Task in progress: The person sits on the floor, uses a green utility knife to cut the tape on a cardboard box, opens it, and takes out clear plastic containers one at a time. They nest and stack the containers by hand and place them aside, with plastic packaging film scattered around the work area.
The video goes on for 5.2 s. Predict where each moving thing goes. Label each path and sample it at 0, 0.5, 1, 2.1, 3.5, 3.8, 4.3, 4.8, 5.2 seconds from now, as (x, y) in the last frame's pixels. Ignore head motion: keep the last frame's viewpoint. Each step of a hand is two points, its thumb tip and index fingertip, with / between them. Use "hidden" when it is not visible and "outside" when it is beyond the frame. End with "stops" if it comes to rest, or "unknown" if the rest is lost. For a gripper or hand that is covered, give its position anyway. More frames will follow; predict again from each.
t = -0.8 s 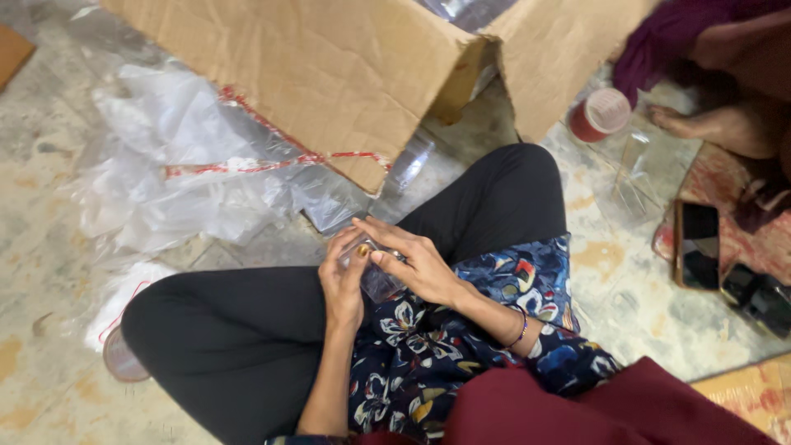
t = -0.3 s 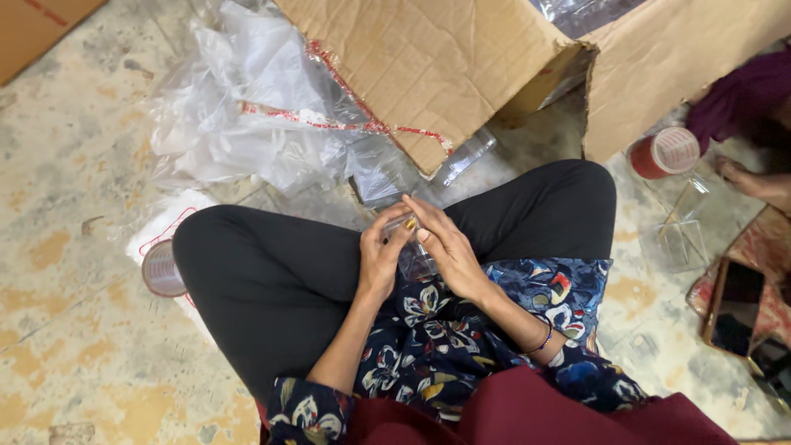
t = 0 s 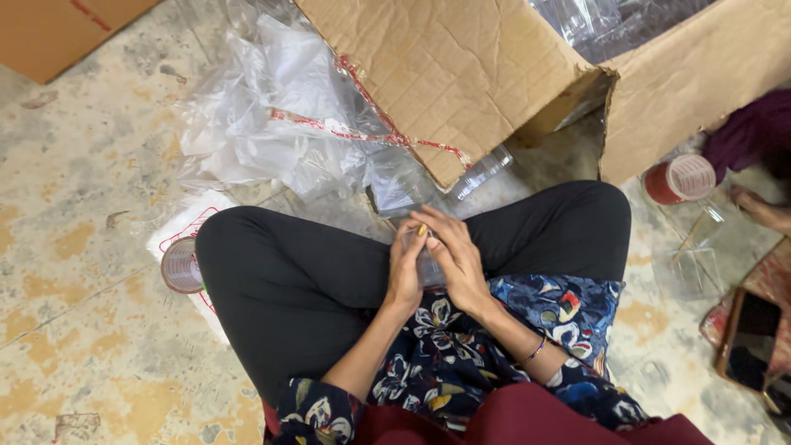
clear plastic container: (428, 255) (423, 255) (434, 246) (429, 250) (441, 250) (445, 250) (486, 223) (434, 245) (443, 247)
left hand: (420, 232)/(424, 224) (411, 231)/(421, 224) (402, 222)/(416, 208) (428, 231)/(427, 212) (425, 235)/(420, 206) (429, 236)/(424, 204) (417, 224)/(435, 219) (438, 241)/(425, 204) (430, 236)/(436, 211)
right hand: (431, 243)/(419, 218) (424, 243)/(412, 219) (439, 231)/(447, 199) (431, 249)/(424, 209) (448, 228)/(451, 201) (459, 226)/(459, 200) (489, 211)/(453, 212) (454, 228)/(441, 205) (462, 227)/(459, 193)

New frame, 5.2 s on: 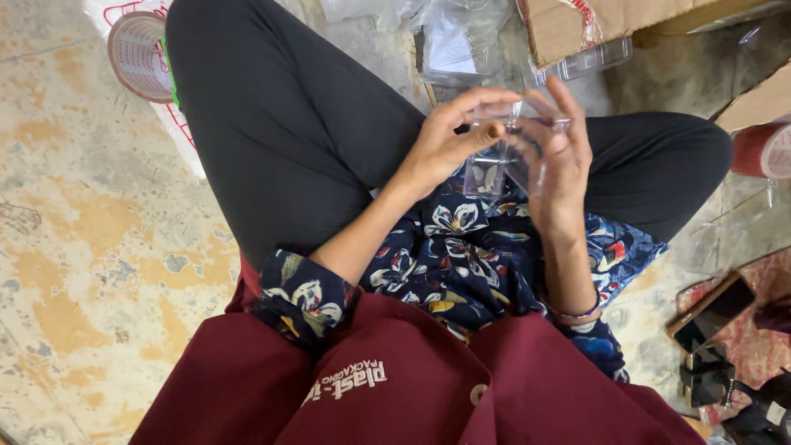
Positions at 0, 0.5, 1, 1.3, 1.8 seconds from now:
clear plastic container: (509, 151) (499, 145) (489, 154) (490, 163) (491, 167)
left hand: (504, 133)/(515, 100) (509, 148)/(506, 86) (502, 135)/(500, 107) (497, 141)/(506, 108) (499, 144)/(509, 115)
right hand: (556, 136)/(554, 84) (513, 153)/(574, 85) (516, 134)/(509, 97) (514, 143)/(515, 97) (520, 145)/(519, 103)

